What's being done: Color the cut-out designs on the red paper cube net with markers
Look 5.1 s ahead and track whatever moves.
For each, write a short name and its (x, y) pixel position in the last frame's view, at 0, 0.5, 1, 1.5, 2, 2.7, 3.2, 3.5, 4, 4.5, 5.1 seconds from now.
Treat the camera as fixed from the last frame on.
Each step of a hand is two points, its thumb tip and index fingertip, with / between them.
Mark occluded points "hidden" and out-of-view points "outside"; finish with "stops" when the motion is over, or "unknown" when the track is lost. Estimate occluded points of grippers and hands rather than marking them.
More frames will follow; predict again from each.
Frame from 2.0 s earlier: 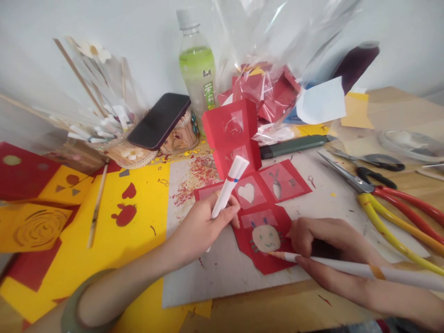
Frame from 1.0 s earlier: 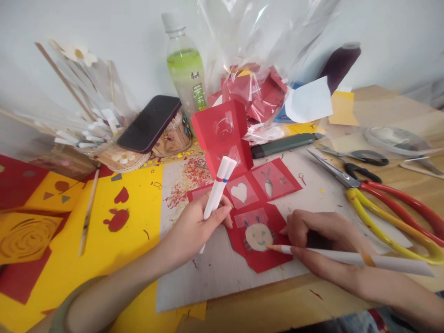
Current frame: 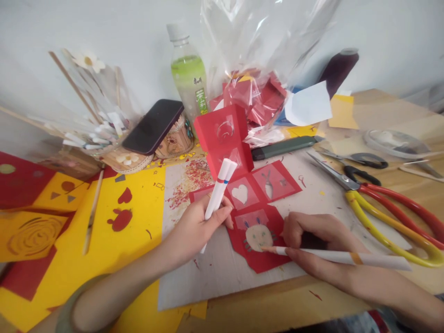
red paper cube net: (241, 194) (241, 194) (241, 194) (237, 190) (233, 185) stops
white marker with peach tip: (334, 256) (333, 257) (371, 243) (354, 250) (352, 241) (348, 241) (345, 251) (347, 245) (339, 253) (337, 246) (310, 247)
right hand: (283, 241)/(303, 253) (285, 244)/(306, 257) (315, 223)/(307, 230) (281, 225)/(302, 238) (287, 217)/(307, 230) (286, 218)/(307, 233) (284, 225)/(304, 240) (283, 223)/(302, 237) (281, 224)/(300, 240) (281, 224)/(299, 238) (285, 230)/(290, 240)

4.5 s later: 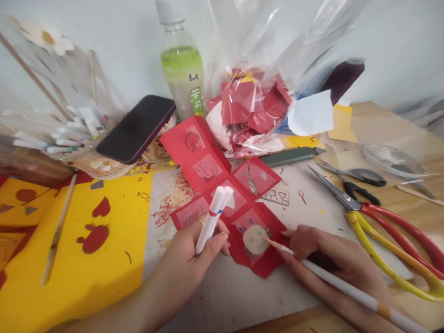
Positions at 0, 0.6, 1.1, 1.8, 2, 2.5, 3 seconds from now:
white marker with peach tip: (348, 290) (316, 286) (322, 282) (314, 274) (306, 276) (308, 269) (299, 276)
right hand: (282, 252)/(303, 273) (286, 260)/(293, 275) (284, 262)/(292, 278) (289, 263)/(285, 268) (287, 262)/(285, 269) (284, 262)/(280, 266) (283, 265)/(279, 270)

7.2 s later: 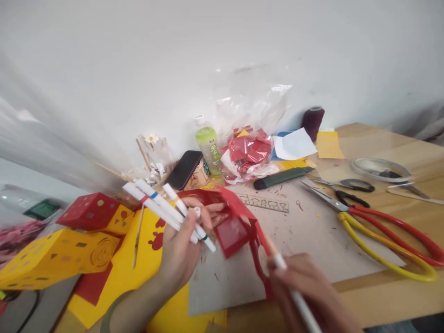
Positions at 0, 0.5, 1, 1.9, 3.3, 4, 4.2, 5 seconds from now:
white marker with peach tip: hidden (394, 282) (336, 290) (270, 254) (214, 197) hidden hidden hidden
bunch of white markers: (165, 209) (217, 220) (228, 232) (236, 246) (198, 215) (248, 240) (252, 234) (223, 207)
white marker with dark green tip: (190, 218) (223, 237) (234, 258) (236, 278) (216, 234) (283, 221) (294, 232) (305, 228)
left hand: (198, 214)/(197, 215) (235, 226)/(237, 230) (249, 243)/(247, 256) (252, 251)/(266, 281) (212, 210)/(221, 213) (242, 247)/(243, 249) (243, 249)/(248, 259) (229, 221)/(234, 235)

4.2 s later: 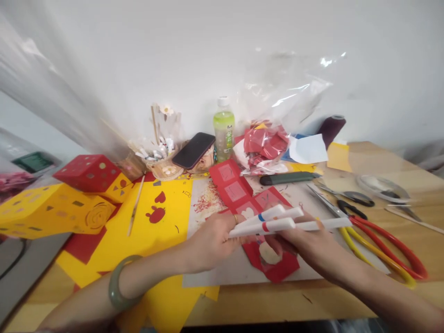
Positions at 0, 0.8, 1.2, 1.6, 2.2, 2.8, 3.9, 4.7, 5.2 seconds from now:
bunch of white markers: (262, 223) (231, 193) (232, 196) stops
white marker with dark green tip: (312, 226) (314, 226) (301, 212) (292, 223) (290, 226) (290, 226) (297, 224) stops
left hand: (251, 235)/(255, 245) (236, 208)/(237, 222) stops
right hand: (261, 221)/(277, 248) (278, 218)/(290, 236) (266, 206)/(280, 220) (258, 220)/(271, 227) (256, 220)/(269, 229) (257, 221)/(270, 229) (264, 219)/(277, 228) stops

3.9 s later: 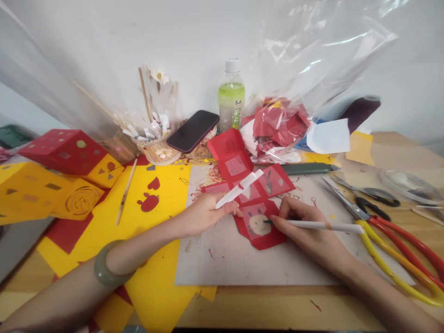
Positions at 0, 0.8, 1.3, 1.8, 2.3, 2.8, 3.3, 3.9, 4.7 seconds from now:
bunch of white markers: (238, 189) (238, 189) (238, 189) (239, 188) (238, 189) (238, 189) (238, 189) (238, 189) (209, 169)
white marker with dark green tip: (314, 225) (313, 225) (317, 226) (312, 232) (314, 228) (311, 232) (313, 229) (320, 221) (346, 208)
left hand: (237, 203)/(243, 213) (238, 203)/(242, 214) (237, 203)/(242, 213) (238, 203)/(242, 213) (237, 203)/(242, 213) (237, 203)/(242, 213) (237, 203)/(243, 213) (237, 203)/(243, 214) (223, 181)/(230, 201)
right hand: (273, 215)/(287, 227) (273, 216)/(288, 226) (273, 216)/(290, 227) (268, 223)/(283, 233) (272, 222)/(287, 231) (269, 223)/(284, 233) (270, 222)/(287, 231) (274, 214)/(293, 224) (315, 186)/(310, 183)

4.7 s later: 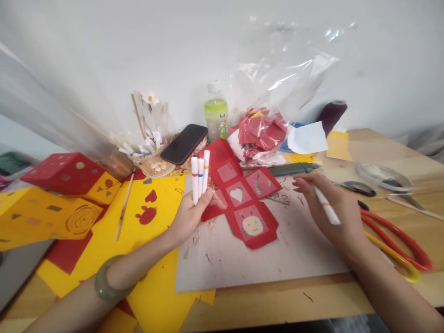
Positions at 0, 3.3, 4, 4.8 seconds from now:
red paper cube net: (237, 195) (225, 186) (237, 202) (237, 202)
bunch of white markers: (200, 178) (189, 168) (180, 175) (212, 191)
white marker with dark green tip: (323, 202) (312, 185) hidden (285, 196)
left hand: (213, 188)/(221, 205) (199, 176)/(202, 181) (194, 182)/(201, 188) (226, 211)/(228, 203)
right hand: (295, 184)/(292, 182) (271, 174)/(282, 175) unknown

